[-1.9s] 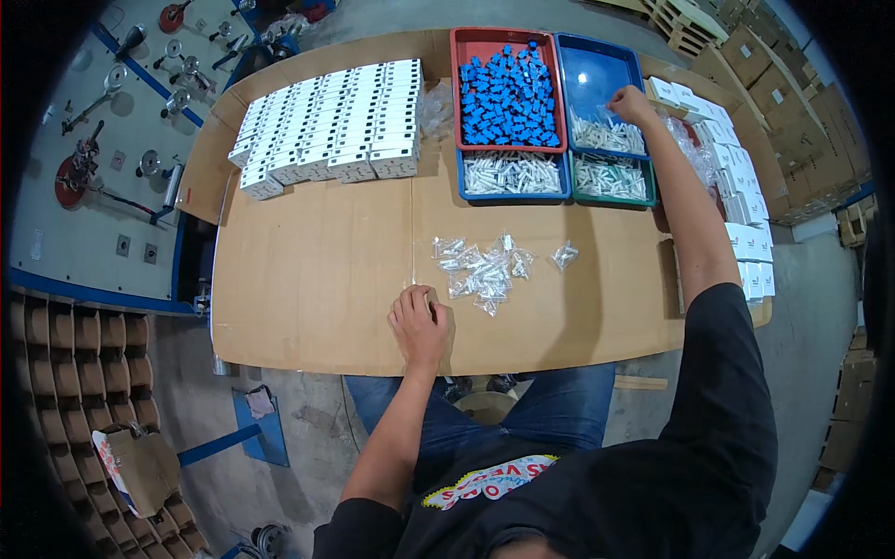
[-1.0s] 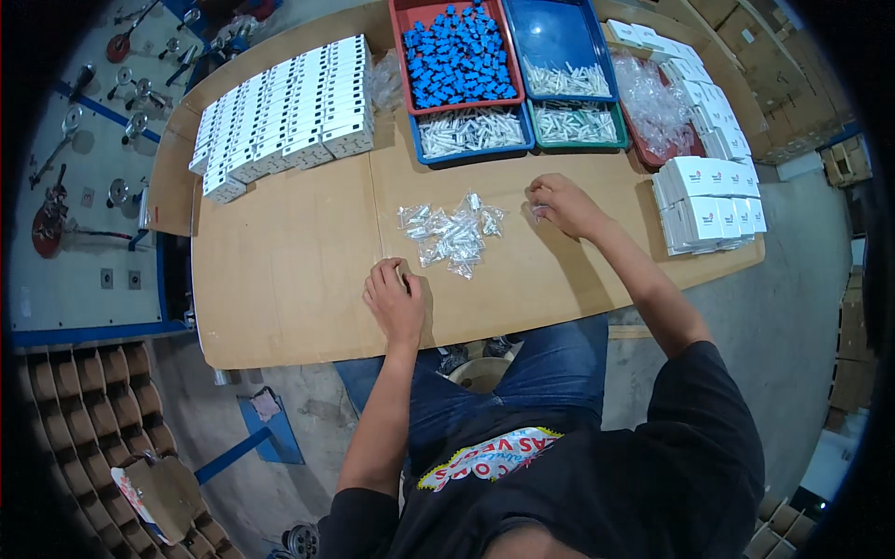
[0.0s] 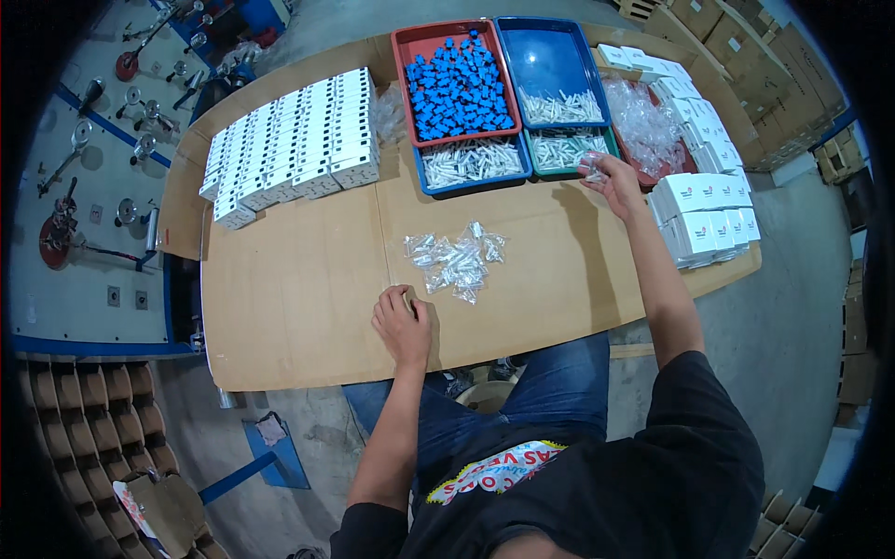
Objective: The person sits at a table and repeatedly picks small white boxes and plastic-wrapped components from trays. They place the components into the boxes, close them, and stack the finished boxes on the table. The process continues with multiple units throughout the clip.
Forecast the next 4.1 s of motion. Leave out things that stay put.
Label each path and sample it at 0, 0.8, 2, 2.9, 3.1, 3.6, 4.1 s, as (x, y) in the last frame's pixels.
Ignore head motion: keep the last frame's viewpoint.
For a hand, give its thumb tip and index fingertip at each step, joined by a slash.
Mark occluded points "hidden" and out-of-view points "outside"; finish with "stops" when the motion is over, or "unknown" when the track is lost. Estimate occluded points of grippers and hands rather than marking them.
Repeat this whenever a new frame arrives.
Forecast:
small clear bag of white parts: (593, 169) (581, 159) (653, 113) hidden hidden hidden hidden
small clear bag of white parts: (494, 247) (494, 247) (494, 247) (523, 235) (545, 232) (572, 105) (564, 83)
right hand: (599, 157)/(589, 156) (572, 145)/(580, 148) (642, 109)/(655, 108) (530, 223)/(525, 225) (548, 213)/(548, 217) (563, 89)/(565, 96) (569, 78)/(563, 72)

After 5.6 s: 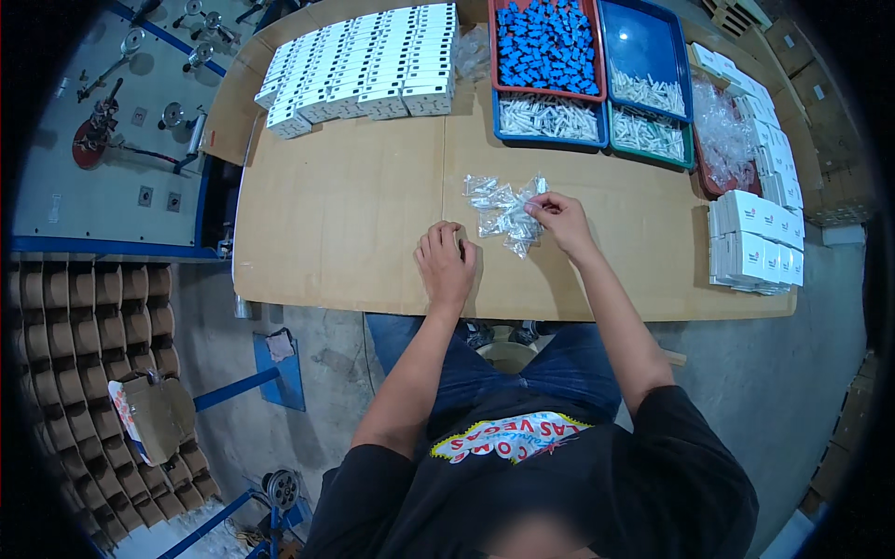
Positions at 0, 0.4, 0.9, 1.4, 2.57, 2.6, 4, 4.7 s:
small clear bag of white parts: (526, 211) (570, 205) (657, 180) (664, 90) hidden hidden hidden hidden
small clear bag of white parts: (537, 186) (537, 186) (537, 186) (537, 186) (529, 195) (532, 195) (654, 85) (707, 96)
right hand: (527, 210)/(527, 203) (583, 197)/(572, 189) (666, 163)/(661, 164) (653, 80)/(657, 83) (548, 197)/(532, 178) (545, 196)/(530, 178) (640, 72)/(641, 74) (707, 82)/(707, 93)

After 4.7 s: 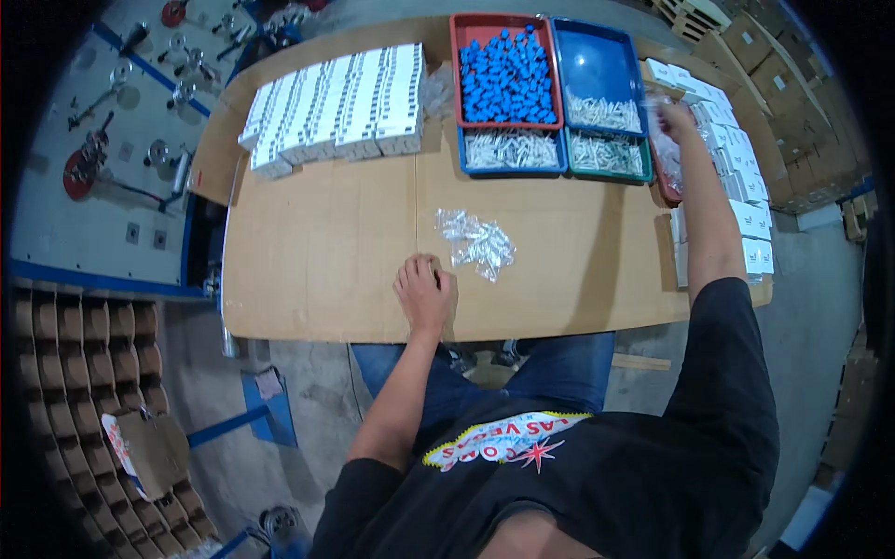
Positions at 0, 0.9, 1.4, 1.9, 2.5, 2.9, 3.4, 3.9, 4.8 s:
small clear bag of white parts: (502, 250) (502, 246) (494, 250) (534, 250) (605, 233) (617, 239) (597, 156) (595, 148) hidden
right hand: (654, 94)/(655, 105) (506, 243)/(506, 234) (506, 269)/(494, 259) (553, 237)/(544, 233) (622, 229)/(608, 220) (630, 227)/(618, 221) (587, 143)/(593, 143) (594, 147)/(601, 151) (601, 167)/(598, 164)

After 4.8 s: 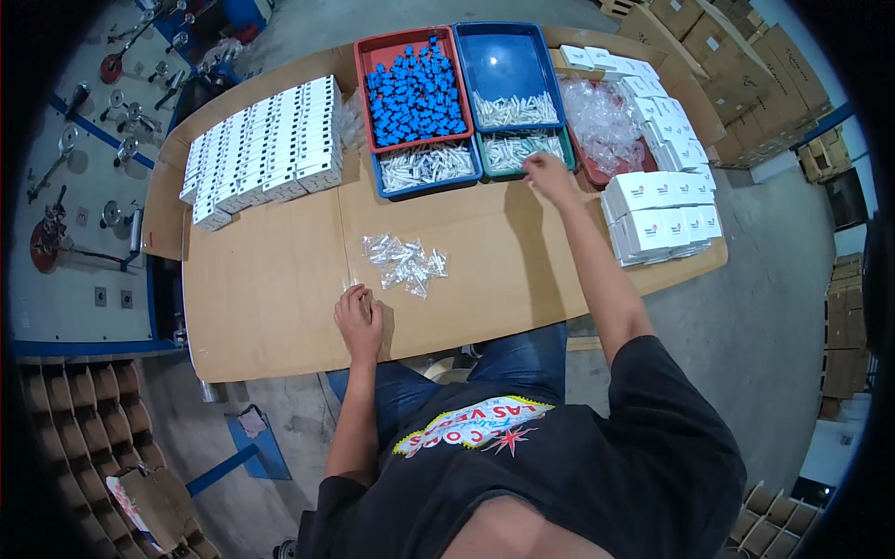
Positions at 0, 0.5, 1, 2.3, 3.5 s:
small clear bag of white parts: (436, 263) (428, 261) (473, 266) (442, 177) (472, 179)
right hand: (528, 164)/(525, 162) (442, 273)/(432, 265) (475, 258)/(469, 255) (427, 168)/(434, 171) (486, 177)/(489, 186)

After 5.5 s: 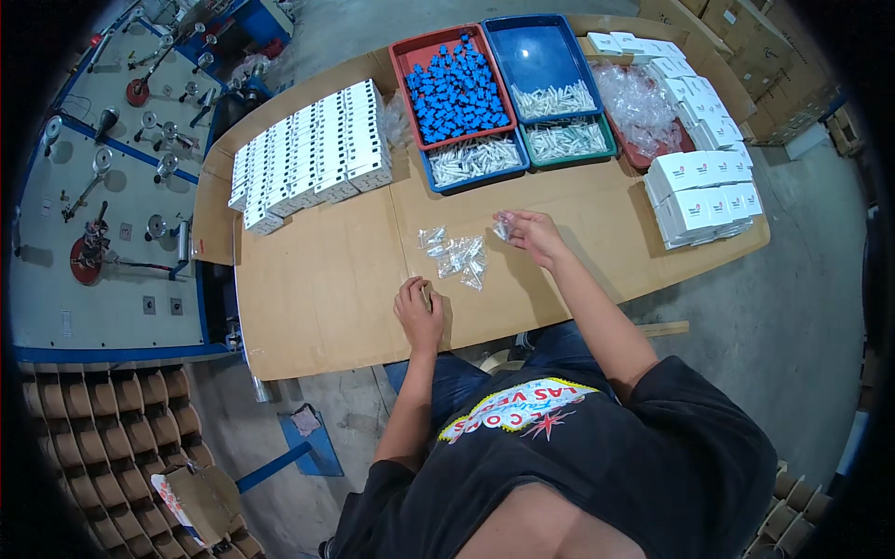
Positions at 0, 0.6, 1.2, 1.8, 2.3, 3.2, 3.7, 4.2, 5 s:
small clear bag of white parts: (502, 228) (542, 220) (561, 131) (608, 133) hidden hidden hidden hidden hidden
small clear bag of white parts: (471, 247) (471, 247) (471, 247) (471, 247) (471, 247) (462, 246) (543, 223) (571, 168) (570, 136)
right hand: (507, 214)/(499, 215) (537, 196)/(541, 208) (561, 132)/(561, 127) (598, 131)/(598, 137) (534, 165)/(540, 162) (461, 253)/(457, 238) (542, 204)/(537, 205) (566, 146)/(570, 154) (566, 138)/(574, 127)

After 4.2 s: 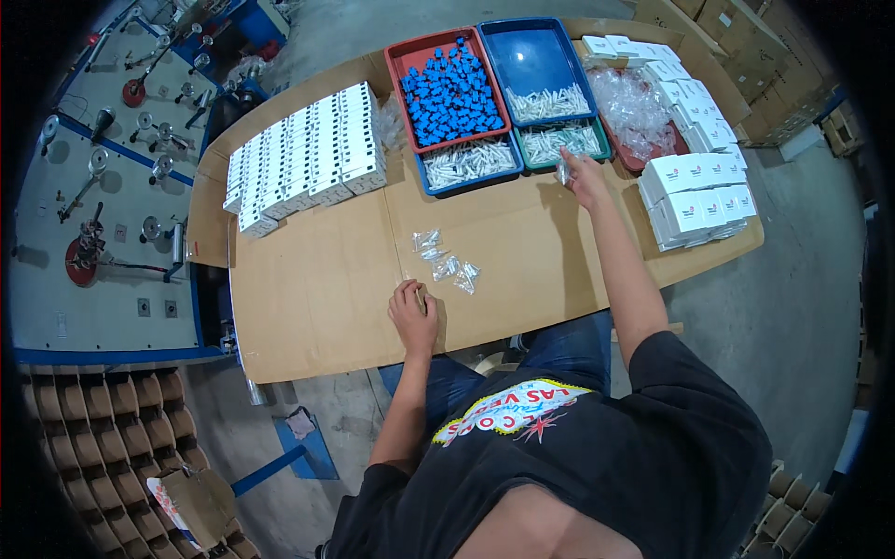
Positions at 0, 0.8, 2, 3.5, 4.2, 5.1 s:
small clear bag of white parts: (565, 170) (563, 139) (566, 128) hidden hidden hidden
small clear bag of white parts: (466, 277) (466, 277) (466, 277) (466, 277) (511, 254) (494, 179)
right hand: (560, 149)/(564, 157) (559, 141)/(567, 130) (573, 127)/(569, 120) (507, 231)/(502, 224) (516, 243)/(508, 243) (477, 173)/(480, 172)

